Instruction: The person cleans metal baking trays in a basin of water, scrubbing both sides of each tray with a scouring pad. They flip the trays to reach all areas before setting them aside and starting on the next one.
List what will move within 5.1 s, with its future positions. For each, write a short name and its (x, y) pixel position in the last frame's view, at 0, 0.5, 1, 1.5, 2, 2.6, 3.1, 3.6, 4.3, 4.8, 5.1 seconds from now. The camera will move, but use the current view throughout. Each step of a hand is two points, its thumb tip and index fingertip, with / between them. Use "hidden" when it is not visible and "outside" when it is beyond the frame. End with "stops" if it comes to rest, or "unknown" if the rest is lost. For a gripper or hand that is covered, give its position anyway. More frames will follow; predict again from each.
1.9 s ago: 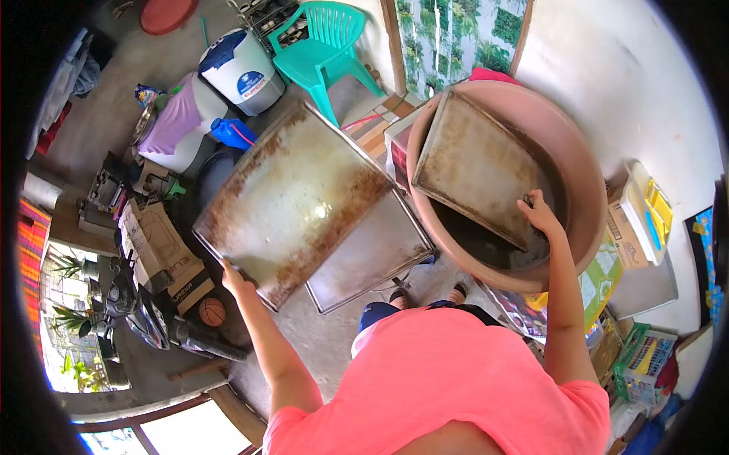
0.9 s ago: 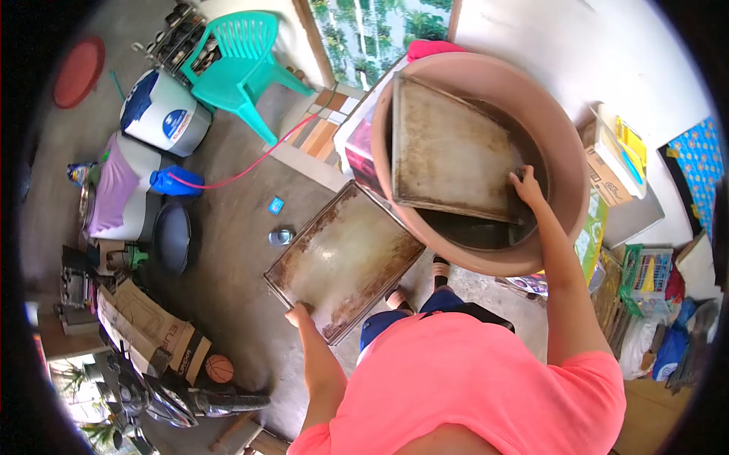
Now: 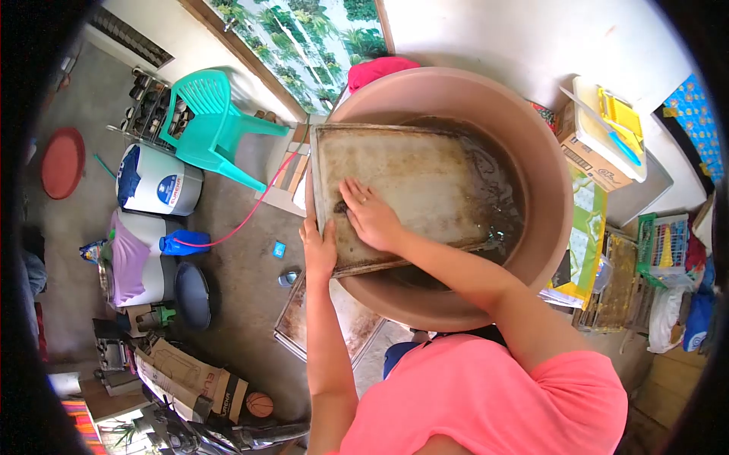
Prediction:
dark scouring pad: (343, 207) (357, 245) (433, 231) (340, 169) hidden hidden hidden (323, 187) (393, 168) (433, 159) (480, 155)
right hand: (360, 207)/(355, 181) (362, 258)/(356, 225) (429, 247)/(430, 215) (334, 167)/(342, 141) (423, 123)/(438, 114) (444, 134)/(454, 122) (437, 135)/(449, 122) (325, 195)/(327, 168) (396, 134)/(412, 115) (429, 169)/(442, 147) (472, 158)/(486, 145)

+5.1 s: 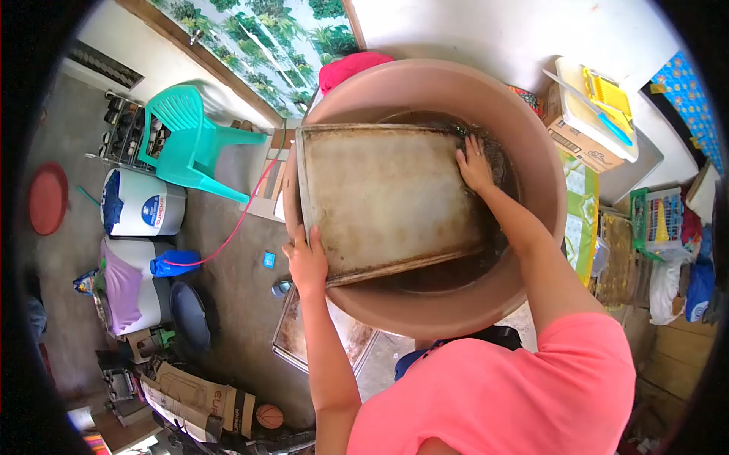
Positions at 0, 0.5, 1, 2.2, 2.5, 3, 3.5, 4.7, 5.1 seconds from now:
stained metal baking tray: (390, 200) (383, 200) (382, 201) (383, 203) (383, 204) (385, 201) (381, 198) (363, 202) (368, 197)
dark scouring pad: (465, 148) (373, 239) (420, 232) (474, 207) (346, 242) (304, 271) (437, 193) (305, 225) (310, 268)
left hand: (315, 230)/(299, 226) (312, 227)/(298, 222) (312, 226)/(299, 223) (311, 227)/(298, 214) (307, 229)/(299, 210) (309, 215)/(302, 198) (312, 233)/(281, 219) (338, 263)/(287, 251) (339, 262)/(287, 252)
right hand: (457, 153)/(470, 137) (369, 251)/(384, 220) (412, 247)/(424, 215) (465, 211)/(486, 206) (342, 264)/(352, 231) (332, 288)/(313, 269) (443, 198)/(441, 183) (311, 230)/(304, 232) (314, 257)/(303, 263)

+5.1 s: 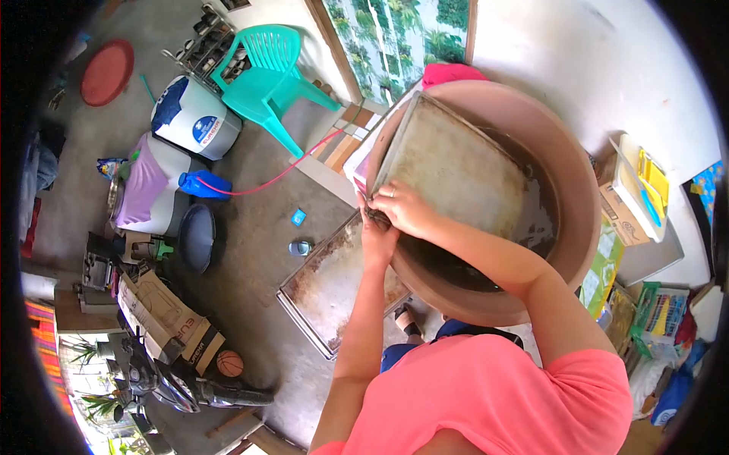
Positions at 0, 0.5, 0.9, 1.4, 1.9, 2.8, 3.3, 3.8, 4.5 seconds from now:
dark scouring pad: (378, 214) (408, 140) (417, 104) (420, 96) (457, 122) (440, 118) (406, 119) (480, 150) (425, 231)
left hand: (402, 221)/(358, 194) (402, 221)/(358, 193) (400, 221)/(355, 196) (404, 219)/(357, 194) (403, 220)/(355, 194) (401, 221)/(356, 197) (403, 221)/(356, 196) (389, 209)/(360, 193) (395, 157)/(373, 135)
right hand: (385, 206)/(374, 207) (404, 157)/(398, 154) (405, 118)/(401, 117) (426, 101)/(424, 96) (462, 123)/(459, 120) (447, 121)/(442, 116) (415, 123)/(412, 123) (481, 150)/(483, 146) (431, 235)/(422, 230)

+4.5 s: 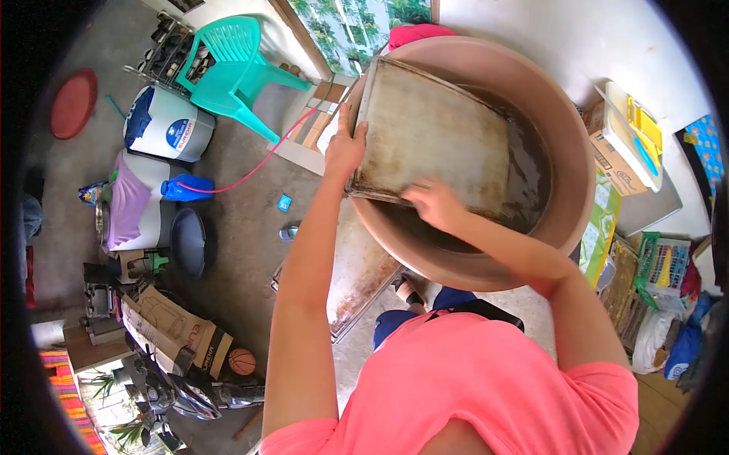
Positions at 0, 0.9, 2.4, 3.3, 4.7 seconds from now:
stained metal baking tray: (431, 141) (437, 142) (433, 146) (416, 155) (423, 147)
dark scouring pad: (408, 198) (491, 214) (439, 167) (367, 143) (407, 195)
left hand: (366, 124)/(339, 106) (366, 124)/(333, 109) (370, 197)/(331, 185) (382, 198)/(339, 189) (366, 142)/(329, 125)
right hand: (416, 201)/(404, 197) (495, 216)/(489, 212) (442, 176)/(433, 162) (369, 146)/(366, 145) (408, 198)/(402, 189)

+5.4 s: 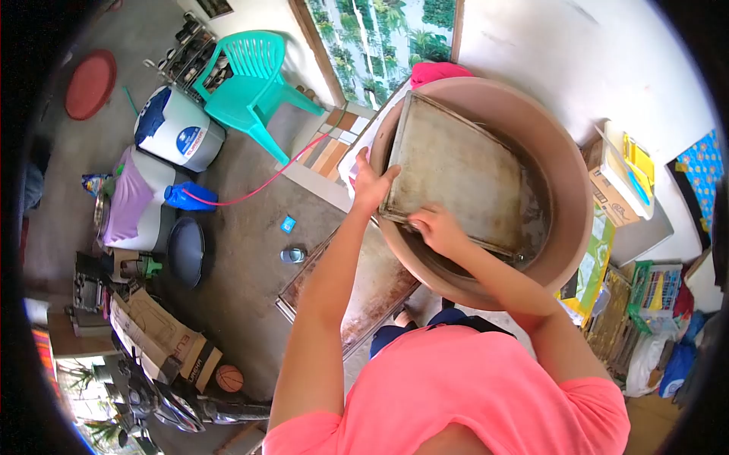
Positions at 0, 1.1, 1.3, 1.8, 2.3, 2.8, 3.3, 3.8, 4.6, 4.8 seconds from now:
stained metal baking tray: (452, 174) (460, 177) (458, 178) (460, 184) (452, 161) (468, 152) (477, 165) (476, 166) (454, 172) (450, 176)
dark scouring pad: (413, 224) (504, 240) (520, 222) (517, 221) (524, 207) (526, 205) (516, 208) (435, 154) (399, 147) (367, 184)
left hand: (397, 170)/(361, 148) (401, 167)/(363, 151) (396, 167)/(366, 145) (393, 144)/(382, 144) (378, 158)/(376, 165) (402, 172)/(403, 181) (423, 184)/(405, 160) (401, 186)/(387, 165) (389, 198)/(371, 188) (387, 196)/(369, 186)
right hand: (411, 220)/(410, 219) (506, 247)/(505, 244) (519, 240)/(519, 238) (522, 233)/(517, 225) (525, 219)/(524, 205) (525, 219)/(529, 202) (509, 223)/(515, 208) (438, 164)/(439, 140) (396, 154)/(397, 153) (375, 182)/(373, 177)

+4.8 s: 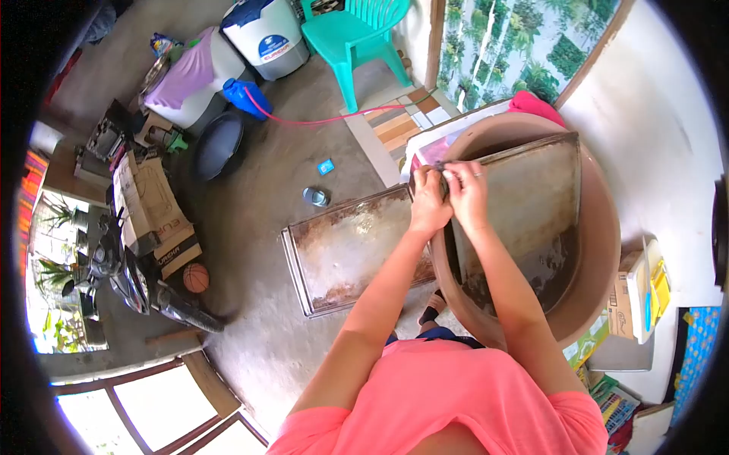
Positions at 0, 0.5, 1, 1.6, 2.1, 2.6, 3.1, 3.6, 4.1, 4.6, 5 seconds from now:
stained metal baking tray: (515, 205) (521, 209) (521, 204) (523, 199) (523, 196) (519, 196) (525, 194) (523, 195) (529, 195) (529, 189) (527, 189)
dark scouring pad: (442, 169) (474, 175) hidden hidden hidden (568, 139) (577, 136) (576, 137) (576, 153) (573, 130) (574, 202)
left hand: (451, 190)/(440, 172) (452, 192)/(441, 171) (452, 193)/(440, 174) (452, 194)/(442, 178) (454, 194)/(443, 181) (447, 194)/(437, 178) (459, 194)/(446, 185) (454, 193)/(443, 182) (461, 192)/(453, 182) (459, 192)/(449, 182) (456, 191)/(447, 178)
right hand: (450, 172)/(451, 166) (472, 172)/(475, 172) (483, 173)/(481, 174) (526, 146)/(525, 149) (542, 148)/(542, 151) (567, 142)/(567, 144) (573, 138)/(571, 139) (577, 138)/(576, 140) (579, 158)/(579, 160) (572, 134)/(573, 138) (575, 198)/(575, 202)

